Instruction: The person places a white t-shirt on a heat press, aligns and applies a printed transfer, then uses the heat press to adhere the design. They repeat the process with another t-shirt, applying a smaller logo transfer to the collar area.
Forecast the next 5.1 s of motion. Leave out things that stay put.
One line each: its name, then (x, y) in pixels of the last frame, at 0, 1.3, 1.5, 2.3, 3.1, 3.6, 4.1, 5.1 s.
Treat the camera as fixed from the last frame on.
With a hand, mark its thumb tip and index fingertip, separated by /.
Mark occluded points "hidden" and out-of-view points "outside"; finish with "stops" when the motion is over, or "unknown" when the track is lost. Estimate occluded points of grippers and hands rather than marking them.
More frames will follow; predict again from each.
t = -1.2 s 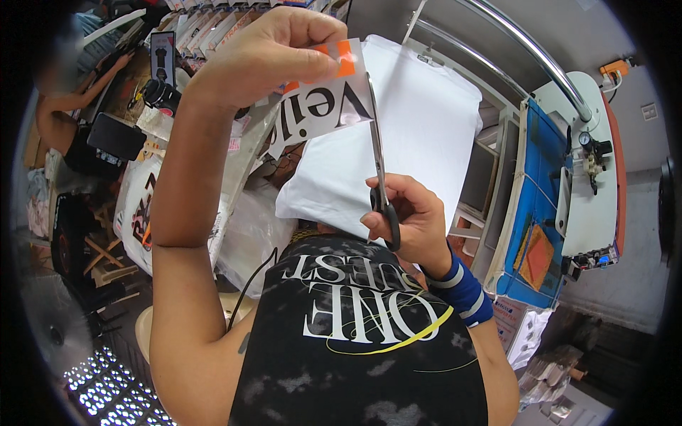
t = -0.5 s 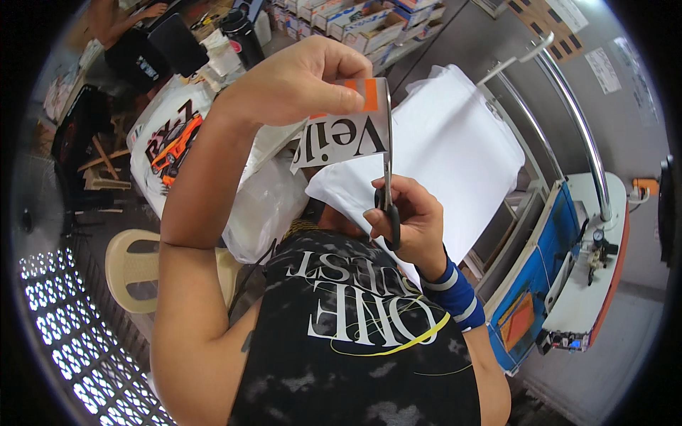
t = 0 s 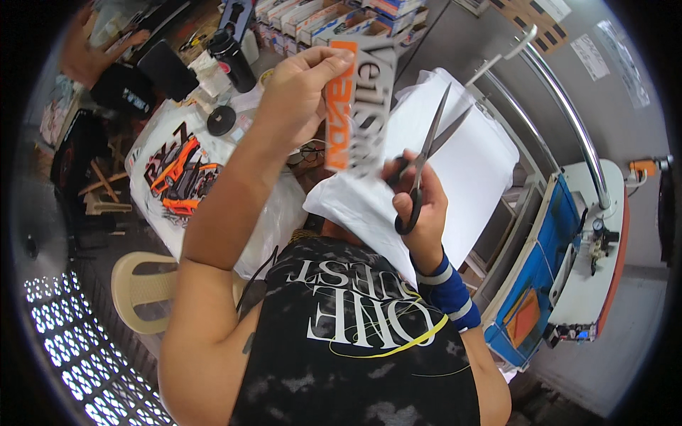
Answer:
VeilSide Mazda logo transfer: (358, 104) (498, 133) (498, 132) (486, 133) (479, 165) (505, 247) (512, 253) (543, 140)
black-handled scissors: (422, 160) (481, 223) (480, 224) (475, 219) (478, 229) (477, 298) (519, 297) (469, 232)
left hand: (342, 61)/(354, 63) (506, 145)/(513, 155) (508, 146)/(516, 155) (495, 150)/(500, 155) (492, 192)/(489, 193) (503, 270)/(502, 271) (489, 274)/(527, 239) (516, 177)/(559, 140)
right hand: (386, 191)/(403, 154) (446, 238)/(466, 215) (444, 237)/(464, 215) (440, 227)/(458, 214) (451, 231)/(462, 223) (463, 287)/(470, 287) (501, 277)/(517, 281) (432, 250)/(454, 229)

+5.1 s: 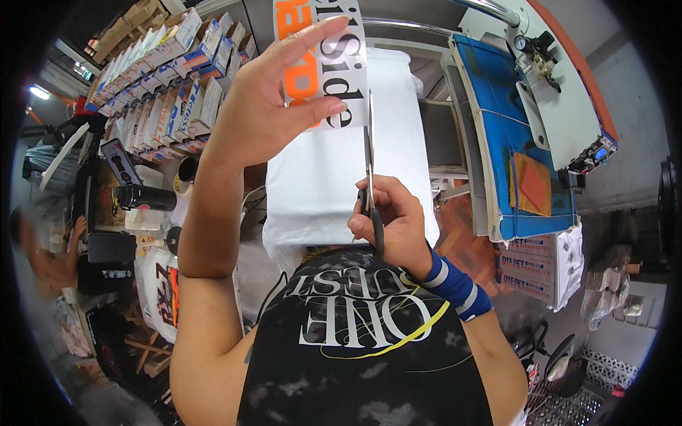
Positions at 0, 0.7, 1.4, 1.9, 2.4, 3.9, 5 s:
VeilSide Mazda logo transfer: (322, 48) (327, 50) (337, 61) (341, 63) (343, 66) (226, 323) (347, 143)
black-handled scissors: (370, 179) (372, 174) (380, 163) (381, 162) (386, 161) (239, 292) hidden
left hand: (337, 104)/(339, 27) (342, 106)/(345, 32) (350, 119)/(359, 42) (350, 136)/(356, 50) (355, 147)/(363, 59) (255, 320)/(221, 312) (347, 144)/(346, 139)
right hand: (344, 224)/(356, 187) (344, 218)/(357, 184) (347, 203)/(363, 169) (347, 189)/(365, 160) (351, 180)/(368, 148) (253, 309)/(241, 291) (374, 138)/(382, 136)

